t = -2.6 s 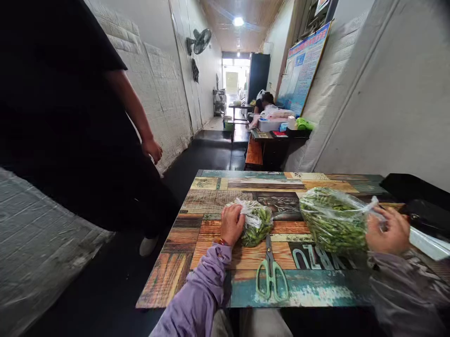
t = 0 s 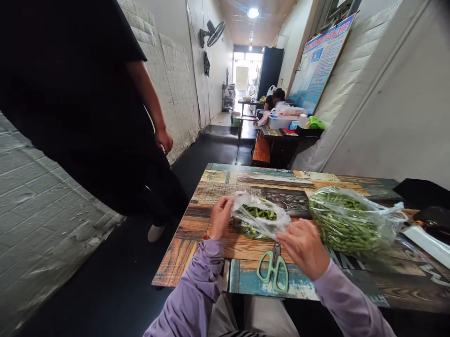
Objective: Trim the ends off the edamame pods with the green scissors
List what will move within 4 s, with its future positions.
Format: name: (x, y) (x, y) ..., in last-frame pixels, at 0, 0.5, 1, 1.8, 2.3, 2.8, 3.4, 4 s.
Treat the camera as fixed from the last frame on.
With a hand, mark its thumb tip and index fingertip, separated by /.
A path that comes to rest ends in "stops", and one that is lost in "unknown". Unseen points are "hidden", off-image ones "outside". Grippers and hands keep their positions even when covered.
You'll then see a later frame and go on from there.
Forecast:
green-handled scissors: (274, 262) (274, 262) (274, 262) (274, 262) (274, 262) (274, 262) (290, 267) (309, 250)
small plastic bag of edamame: (258, 216) (261, 223) (260, 220) (262, 210) (268, 203) stops
left hand: (233, 200)/(233, 205) (211, 205)/(211, 203) (254, 215)/(256, 213) (251, 217)/(247, 197) (248, 204)/(248, 193) (255, 212)/(257, 210) (269, 230)/(265, 231) (258, 219)/(257, 210)
right hand: (280, 241)/(275, 239) (302, 231)/(295, 220) (267, 229)/(259, 219) (273, 209)/(276, 194) (292, 207)/(290, 200) unknown

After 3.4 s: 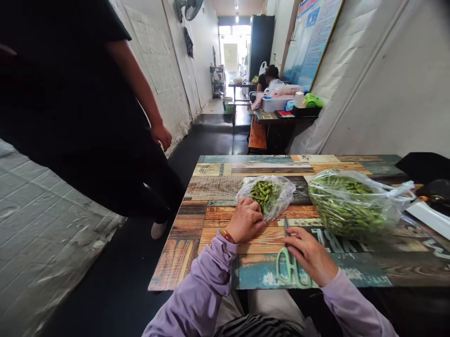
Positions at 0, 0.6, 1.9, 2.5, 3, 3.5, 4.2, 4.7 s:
green-handled scissors: (290, 259) (309, 240) (308, 217) (273, 193) (282, 193) (273, 188) (275, 194) (279, 204)
left hand: (266, 224)/(262, 225) (254, 214)/(253, 204) (248, 206)/(243, 191) (244, 206)/(244, 189) (242, 206)/(245, 187) (240, 208)/(245, 191) (252, 208)/(256, 204) (267, 220)/(263, 222)
right hand: (291, 248)/(282, 243) (313, 253)/(308, 235) (308, 217)/(294, 204) (274, 196)/(273, 187) (281, 196)/(282, 189) (273, 192)/(274, 184) (274, 200)/(275, 188) (276, 209)/(276, 199)

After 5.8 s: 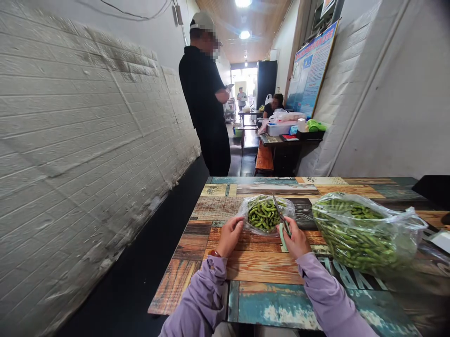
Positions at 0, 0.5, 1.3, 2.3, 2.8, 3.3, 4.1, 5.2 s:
green-handled scissors: (282, 223) (281, 221) (282, 220) (290, 222) (288, 224) (283, 229) (272, 240) (272, 239)
edamame pod: hidden hidden hidden hidden (259, 225) (250, 219) (248, 215) (251, 220)
left hand: (243, 223)/(246, 220) (252, 212)/(243, 204) (244, 216)/(245, 206) (264, 230)/(265, 220) (260, 226)/(260, 226) (253, 218)/(252, 218) (246, 214)/(250, 213) (256, 222)/(257, 224)
right hand: (280, 227)/(283, 219) (280, 226)/(282, 218) (281, 225)/(283, 216) (285, 230)/(282, 218) (283, 231)/(280, 217) (279, 236)/(275, 225) (270, 249)/(267, 231) (271, 247)/(268, 229)

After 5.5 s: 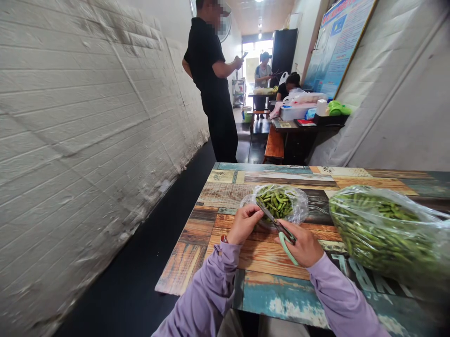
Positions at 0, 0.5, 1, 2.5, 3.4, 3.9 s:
green-handled scissors: (280, 230) (280, 230) (284, 227) (281, 228) (282, 231) (288, 224)
left hand: (265, 213)/(265, 216) (264, 213)/(263, 214) (259, 208)/(256, 207) (261, 208)/(257, 209) (262, 210)/(259, 209) (250, 208)/(249, 209)
right hand: (278, 238)/(276, 221) (279, 238)/(276, 221) (279, 234)/(281, 216) (279, 236)/(277, 218) (278, 237)/(278, 219) (283, 231)/(284, 216)

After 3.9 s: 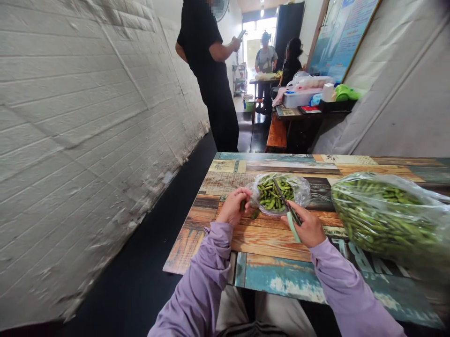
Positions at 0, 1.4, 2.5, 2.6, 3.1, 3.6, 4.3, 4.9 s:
green-handled scissors: (288, 210) (278, 221) (277, 219) (278, 219) (279, 218) (276, 217) (276, 218) (294, 202)
left hand: (250, 195)/(250, 196) (263, 208)/(262, 206) (264, 209)/(259, 211) (263, 208)/(259, 207) (256, 200)/(257, 198) (261, 205)/(262, 203) (261, 203)/(262, 204) (251, 196)/(253, 197)
right hand: (283, 217)/(285, 202) (275, 228)/(273, 209) (275, 226)/(273, 210) (276, 224)/(274, 208) (275, 222)/(276, 205) (273, 224)/(273, 206) (274, 223)/(273, 207) (289, 208)/(294, 195)

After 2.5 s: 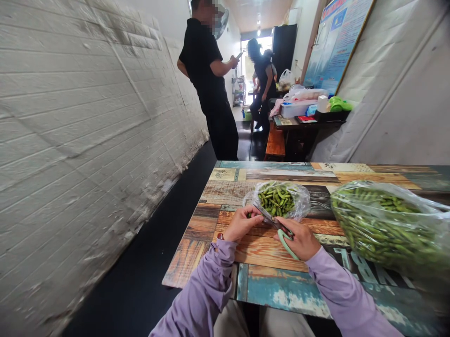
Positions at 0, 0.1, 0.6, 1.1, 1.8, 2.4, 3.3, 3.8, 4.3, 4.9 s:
green-handled scissors: (279, 228) (279, 228) (281, 227) (278, 226) (278, 227) (295, 211) (292, 214) (288, 218) (281, 224) (282, 224)
left hand: (265, 218)/(260, 219) (264, 217)/(261, 216) (257, 209)/(258, 207) (263, 214)/(263, 212) (262, 212)/(263, 213) (253, 204)/(254, 206) (266, 207)/(264, 208) (267, 206)/(269, 205) (268, 209)/(262, 206) (269, 208)/(267, 210)
right hand: (277, 235)/(274, 219) (278, 234)/(275, 217) (277, 231)/(278, 214) (274, 233)/(274, 215) (276, 232)/(274, 216) (290, 217)/(295, 203) (286, 220)/(289, 206) (282, 225)/(284, 209) (278, 231)/(278, 213) (279, 229)/(278, 213)

